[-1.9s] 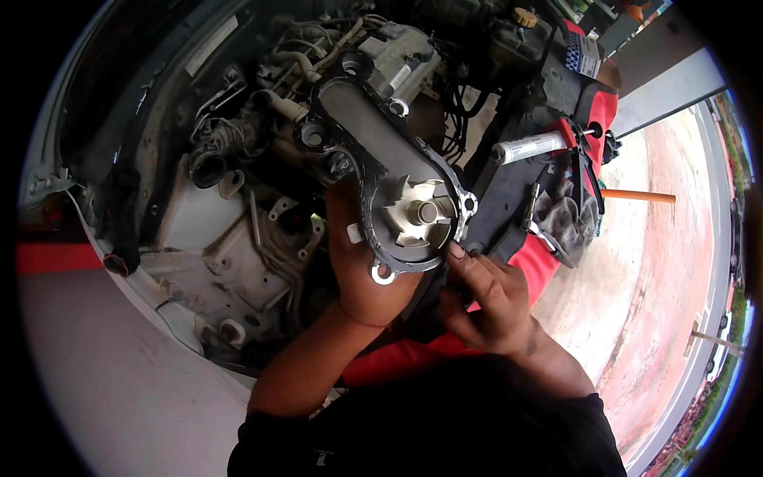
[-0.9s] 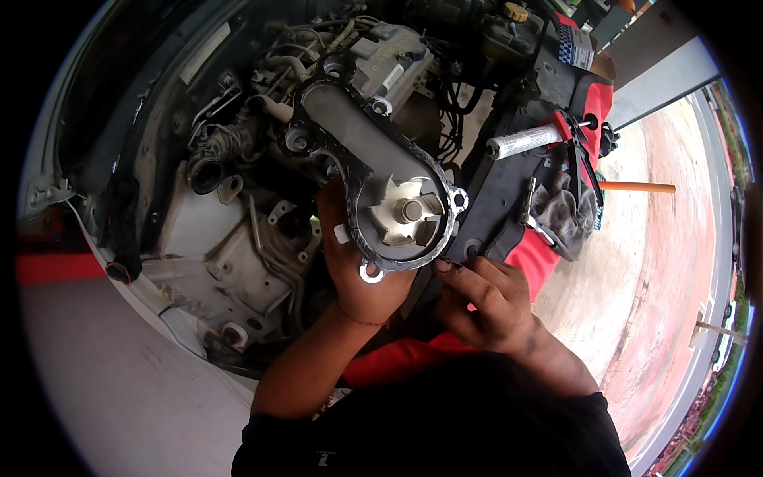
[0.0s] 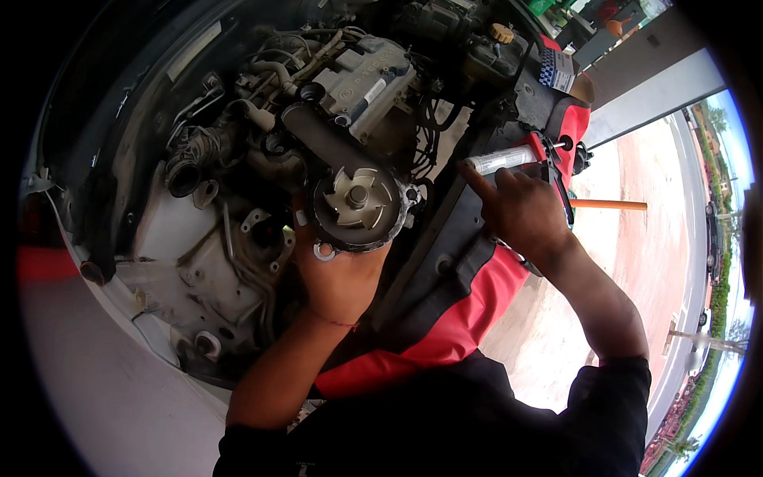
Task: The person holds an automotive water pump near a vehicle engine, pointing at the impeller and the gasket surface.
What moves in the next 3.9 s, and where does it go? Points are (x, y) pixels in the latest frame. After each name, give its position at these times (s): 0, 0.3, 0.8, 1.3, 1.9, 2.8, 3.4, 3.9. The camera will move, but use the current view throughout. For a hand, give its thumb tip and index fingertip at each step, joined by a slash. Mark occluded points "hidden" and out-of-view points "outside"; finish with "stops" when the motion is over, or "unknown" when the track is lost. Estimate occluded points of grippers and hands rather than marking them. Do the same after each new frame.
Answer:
left hand: (388, 223)/(356, 184) (389, 215)/(342, 175) (387, 214)/(341, 173) (384, 220)/(339, 177) (395, 229)/(357, 188) (386, 221)/(344, 182) (388, 226)/(359, 184) (385, 225)/(355, 184)
right hand: (497, 204)/(470, 164) (499, 195)/(466, 171) (488, 202)/(466, 178) (477, 296)/(444, 222) (438, 287)/(429, 212) (432, 281)/(415, 244) (414, 295)/(401, 252) (413, 289)/(401, 240)

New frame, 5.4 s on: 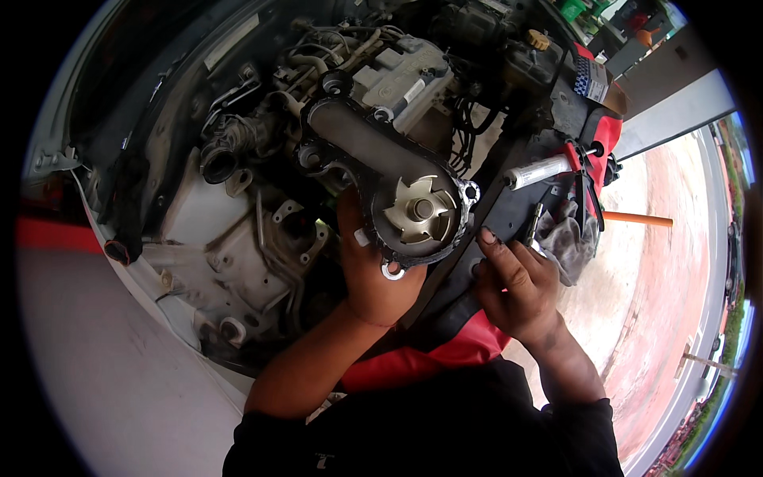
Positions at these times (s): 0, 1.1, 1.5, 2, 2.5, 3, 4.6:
right hand: (485, 269)/(475, 230) (492, 252)/(473, 216) (474, 276)/(453, 240) (472, 279)/(462, 231) (468, 278)/(458, 239) (466, 275)/(450, 247) (517, 243)/(521, 191)

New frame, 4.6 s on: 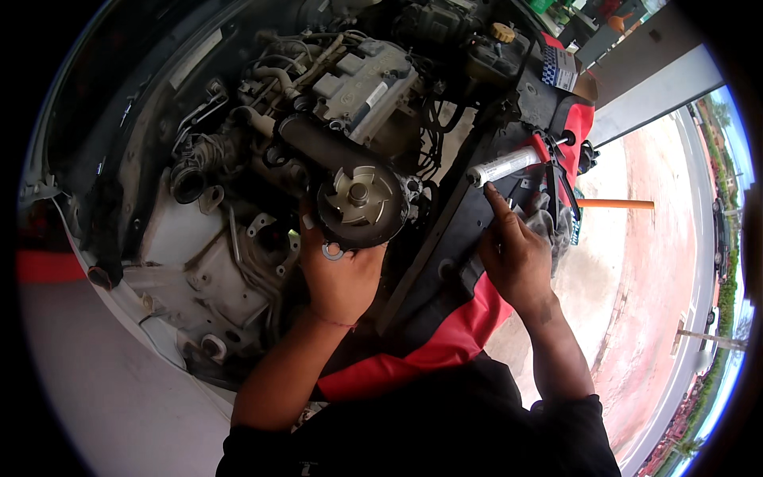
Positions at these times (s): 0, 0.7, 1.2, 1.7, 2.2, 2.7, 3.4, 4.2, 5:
water pump with metal impeller: (346, 176) (353, 170) (358, 181) (371, 185) (373, 185) (384, 188) (380, 191) (391, 198) (402, 203)
left hand: (384, 224)/(356, 189) (382, 217)/(349, 176) (392, 231)/(370, 195) (404, 239)/(388, 197) (405, 241)/(385, 196) (412, 249)/(393, 205) (413, 250)/(389, 203) (419, 270)/(403, 212) (433, 276)/(418, 218)
right hand: (486, 241)/(484, 188) (500, 209)/(470, 186) (489, 290)/(461, 196) (457, 261)/(440, 205) (468, 251)/(439, 207) (472, 246)/(442, 190) (476, 259)/(455, 201) (478, 258)/(452, 216) (487, 254)/(463, 205)

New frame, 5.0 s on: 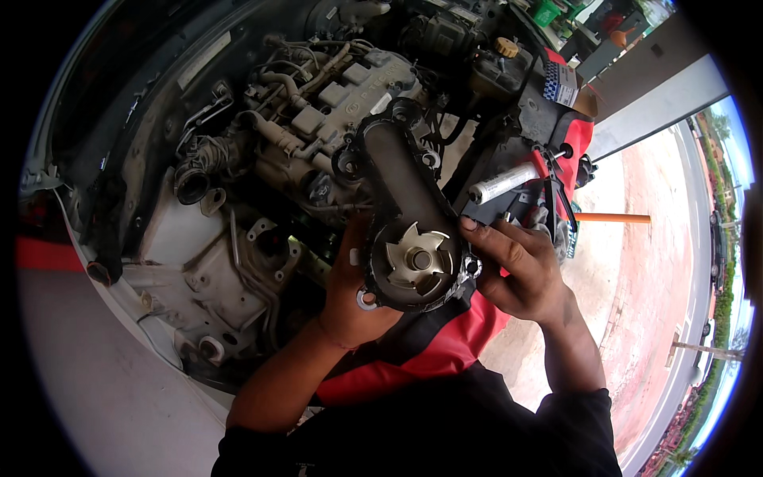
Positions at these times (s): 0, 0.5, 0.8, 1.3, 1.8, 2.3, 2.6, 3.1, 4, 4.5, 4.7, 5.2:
water pump with metal impeller: (404, 215) (397, 213) (400, 216) (399, 215) (399, 213) (407, 215) (401, 211) (392, 208) (378, 201) (366, 196) (373, 195) (362, 192)
left hand: (432, 286)/(419, 229) (428, 284)/(425, 238) (423, 287)/(415, 238) (423, 293)/(406, 228) (426, 287)/(409, 228) (432, 285)/(409, 212) (429, 277)/(411, 221) (414, 276)/(399, 228) (404, 263)/(383, 218) (389, 249)/(361, 211) (395, 254)/(370, 212) (388, 246)/(359, 207)
right hand: (485, 266)/(464, 218) (480, 284)/(477, 221) (454, 298)/(451, 231) (460, 291)/(464, 212) (472, 267)/(473, 215) (490, 274)/(464, 239) (487, 295)/(463, 261) (468, 309)/(452, 262) (465, 284)/(451, 243) (487, 272)/(491, 233) (507, 229)/(522, 182) (544, 195)/(588, 167)

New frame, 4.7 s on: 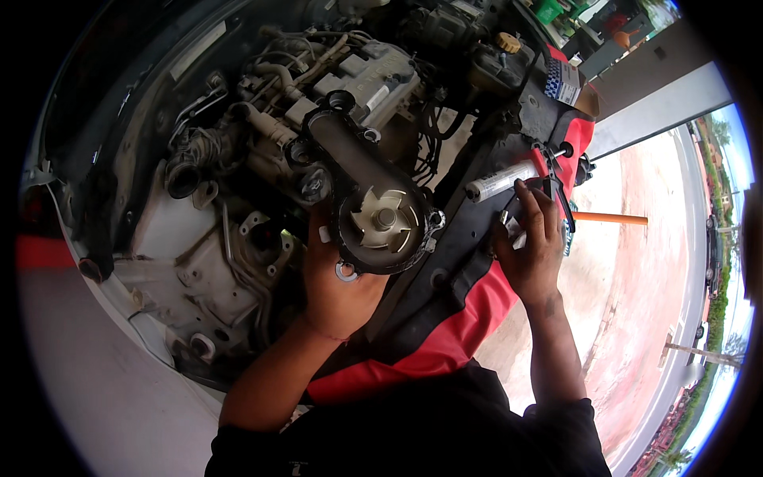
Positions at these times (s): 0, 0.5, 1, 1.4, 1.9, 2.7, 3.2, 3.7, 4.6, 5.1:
left hand: (389, 251)/(365, 208) (382, 244)/(353, 203) (385, 242)/(367, 207) (383, 238)/(358, 201) (390, 242)/(375, 206) (389, 241)/(372, 202) (385, 235)/(355, 191) (400, 248)/(378, 201) (405, 252)/(377, 198) (410, 257)/(392, 210)
right hand: (505, 228)/(522, 181) (542, 194)/(587, 167) (541, 196)/(584, 167) (525, 207)/(547, 170) (537, 202)/(578, 168) (517, 203)/(531, 162) (480, 222)/(468, 196) (498, 319)/(454, 214) (445, 300)/(435, 240) (458, 274)/(441, 219)

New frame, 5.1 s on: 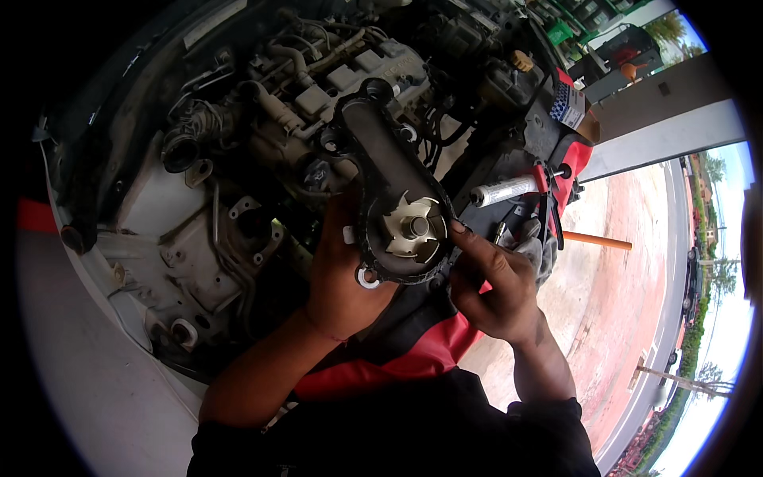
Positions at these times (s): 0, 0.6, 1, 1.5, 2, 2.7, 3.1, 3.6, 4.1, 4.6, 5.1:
water pump with metal impeller: (392, 188) (388, 190) (390, 189) (389, 189) (395, 192) (395, 193) (386, 192) (379, 190) (386, 191) (391, 193) (364, 189)
left hand: (413, 259)/(404, 209) (412, 259)/(396, 202) (405, 254)/(403, 208) (407, 253)/(402, 205) (413, 260)/(407, 218) (411, 263)/(400, 210) (406, 261)/(391, 206) (398, 258)/(383, 206) (404, 260)/(389, 208) (412, 258)/(401, 207) (400, 254)/(380, 202)
right hand: (458, 279)/(453, 224) (458, 298)/(461, 247) (460, 275)/(450, 231) (455, 286)/(447, 250) (468, 273)/(466, 228) (468, 271)/(469, 224) (462, 281)/(477, 232) (456, 286)/(471, 236) (456, 290)/(469, 247) (411, 328)/(431, 287) (384, 330)/(370, 300)

